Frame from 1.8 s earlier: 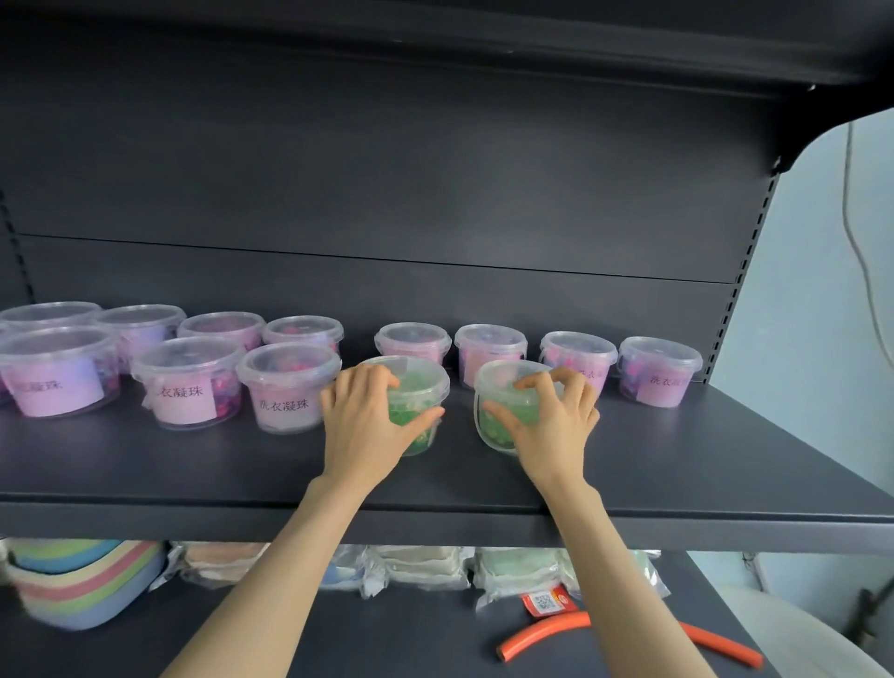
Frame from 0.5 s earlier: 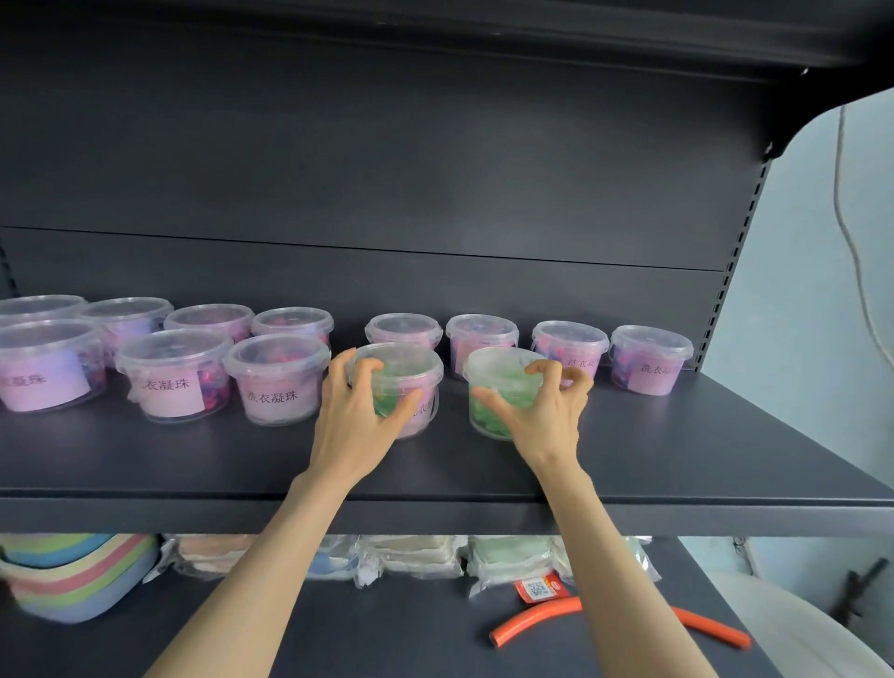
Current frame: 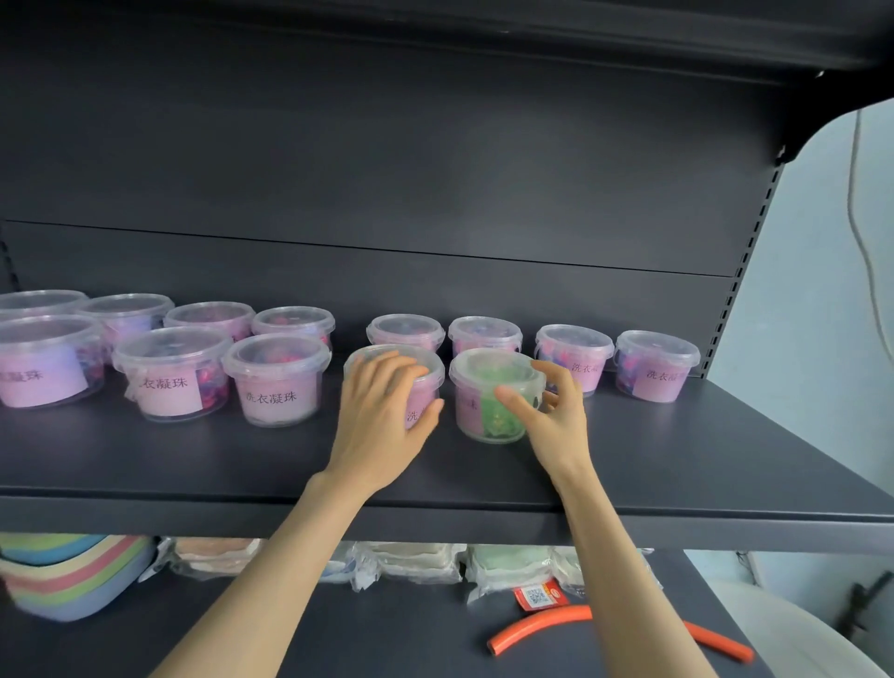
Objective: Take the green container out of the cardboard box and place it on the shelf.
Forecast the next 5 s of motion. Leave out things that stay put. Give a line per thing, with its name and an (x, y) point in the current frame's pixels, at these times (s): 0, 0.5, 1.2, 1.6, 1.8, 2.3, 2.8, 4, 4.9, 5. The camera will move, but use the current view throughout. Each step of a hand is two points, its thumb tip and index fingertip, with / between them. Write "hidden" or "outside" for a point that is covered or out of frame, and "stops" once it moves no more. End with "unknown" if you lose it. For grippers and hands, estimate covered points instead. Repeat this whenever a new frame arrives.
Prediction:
left hand: (436, 395)/(422, 371) (469, 398)/(490, 365) (416, 409)/(352, 338) (411, 406)/(350, 362) (397, 406)/(346, 361) (374, 426)/(365, 403) outside outside outside outside
right hand: (493, 389)/(524, 360) (529, 376)/(534, 360) (477, 416)/(530, 354) (469, 414)/(527, 352) (471, 417)/(525, 354) (494, 444)/(508, 403) outside outside outside outside

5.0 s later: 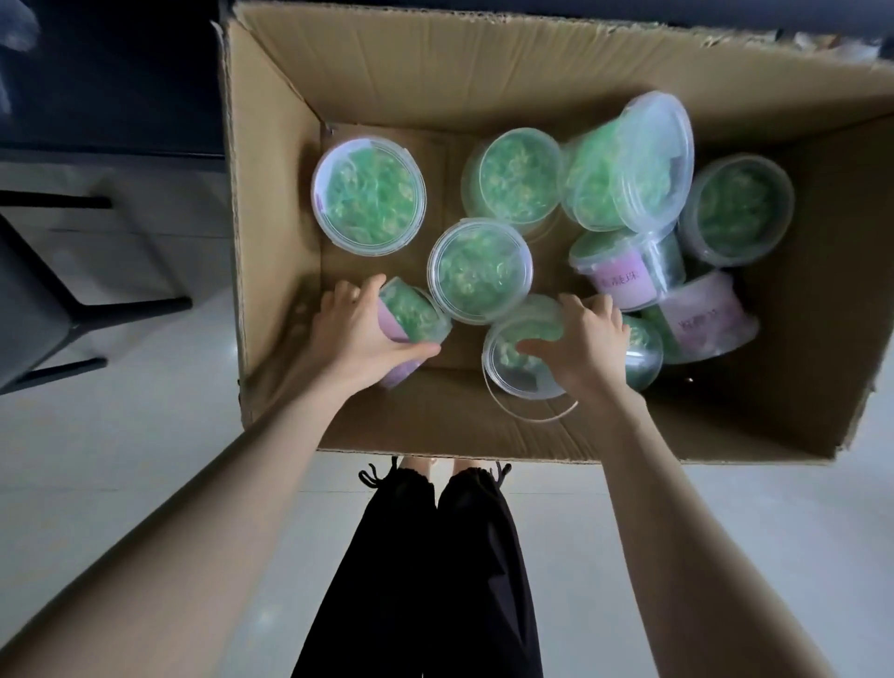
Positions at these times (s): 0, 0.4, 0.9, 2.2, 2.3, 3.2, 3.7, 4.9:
clear tub of green pods with pink label: (408, 326) (408, 342) (417, 345) hidden hidden hidden hidden hidden
clear tub of green pods with pink label: (528, 348) (529, 362) (556, 338) hidden hidden hidden hidden hidden
left hand: (439, 346)/(382, 271) (443, 352)/(390, 303) (440, 344)/(376, 339) unknown
right hand: (519, 337)/(564, 294) (525, 342)/(579, 336) (581, 315)/(586, 358) unknown

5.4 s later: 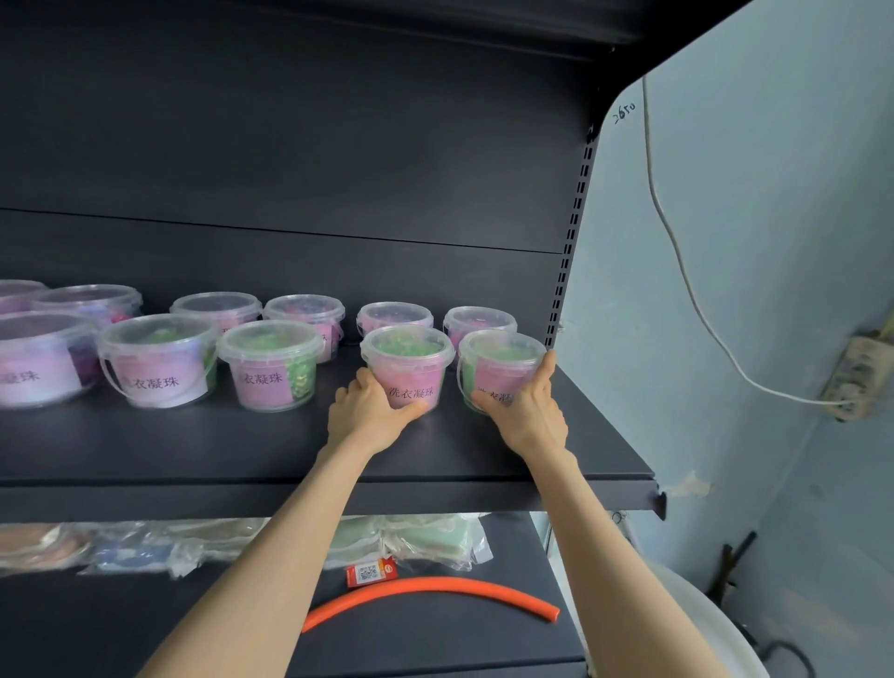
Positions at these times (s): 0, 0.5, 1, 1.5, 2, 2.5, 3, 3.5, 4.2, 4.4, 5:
left hand: (428, 400)/(372, 379) (395, 442)/(393, 421) outside unknown
right hand: (474, 388)/(549, 348) (496, 433)/(499, 430) outside unknown

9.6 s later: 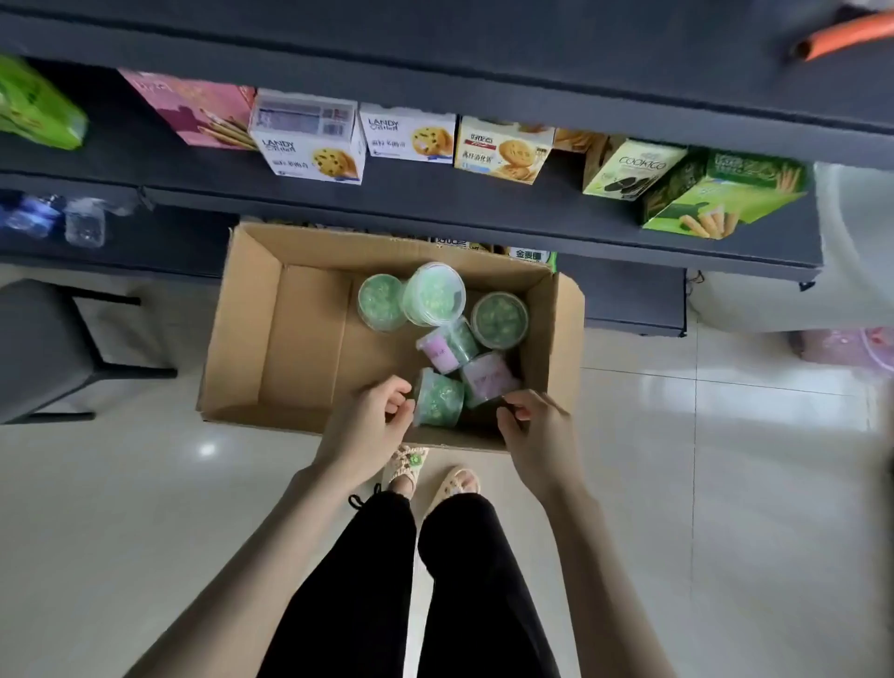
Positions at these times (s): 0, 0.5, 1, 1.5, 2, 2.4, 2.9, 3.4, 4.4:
clear tub of green pods with pink label: (447, 345) (447, 345) (444, 348) (423, 366) (387, 439) (12, 448) hidden hidden hidden
clear tub of green pods with pink label: (487, 379) (487, 379) (474, 389) (482, 391) (544, 439) (637, 338) hidden hidden hidden
left hand: (410, 398)/(410, 388) (440, 352)/(422, 338) (437, 352)/(427, 341) (408, 368)/(401, 358) (353, 419)/(346, 393) unknown
right hand: (504, 409)/(500, 401) (482, 366)/(493, 350) (456, 382)/(495, 368) (470, 384)/(504, 379) (550, 450)/(535, 405) (588, 406)/(598, 244) unknown

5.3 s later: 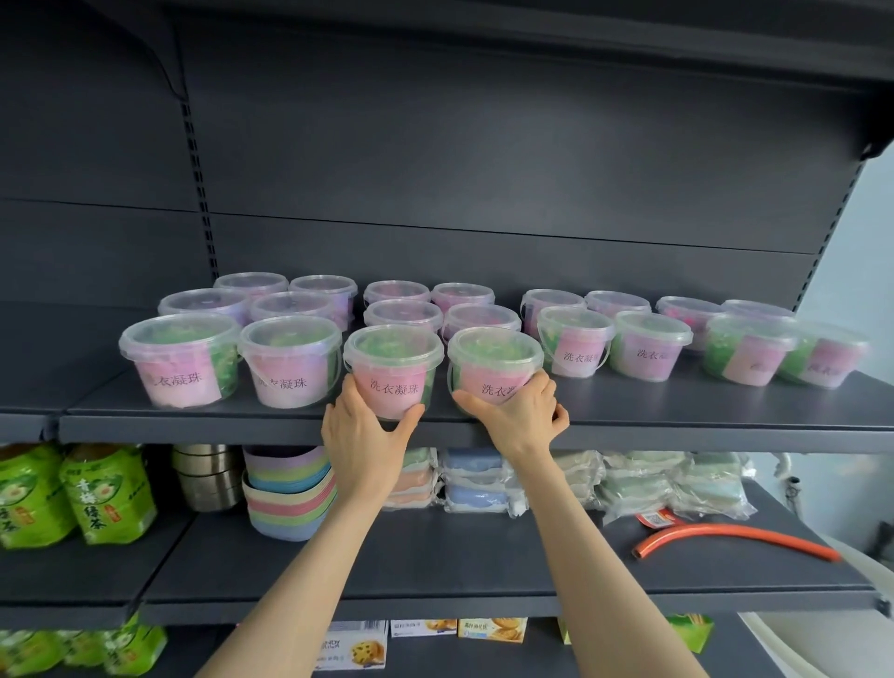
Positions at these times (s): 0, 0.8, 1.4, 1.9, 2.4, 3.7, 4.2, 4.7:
left hand: (420, 404)/(352, 377) (394, 421)/(345, 386) outside outside outside outside outside outside
right hand: (455, 389)/(528, 371) (473, 418)/(521, 381) outside outside outside outside outside outside

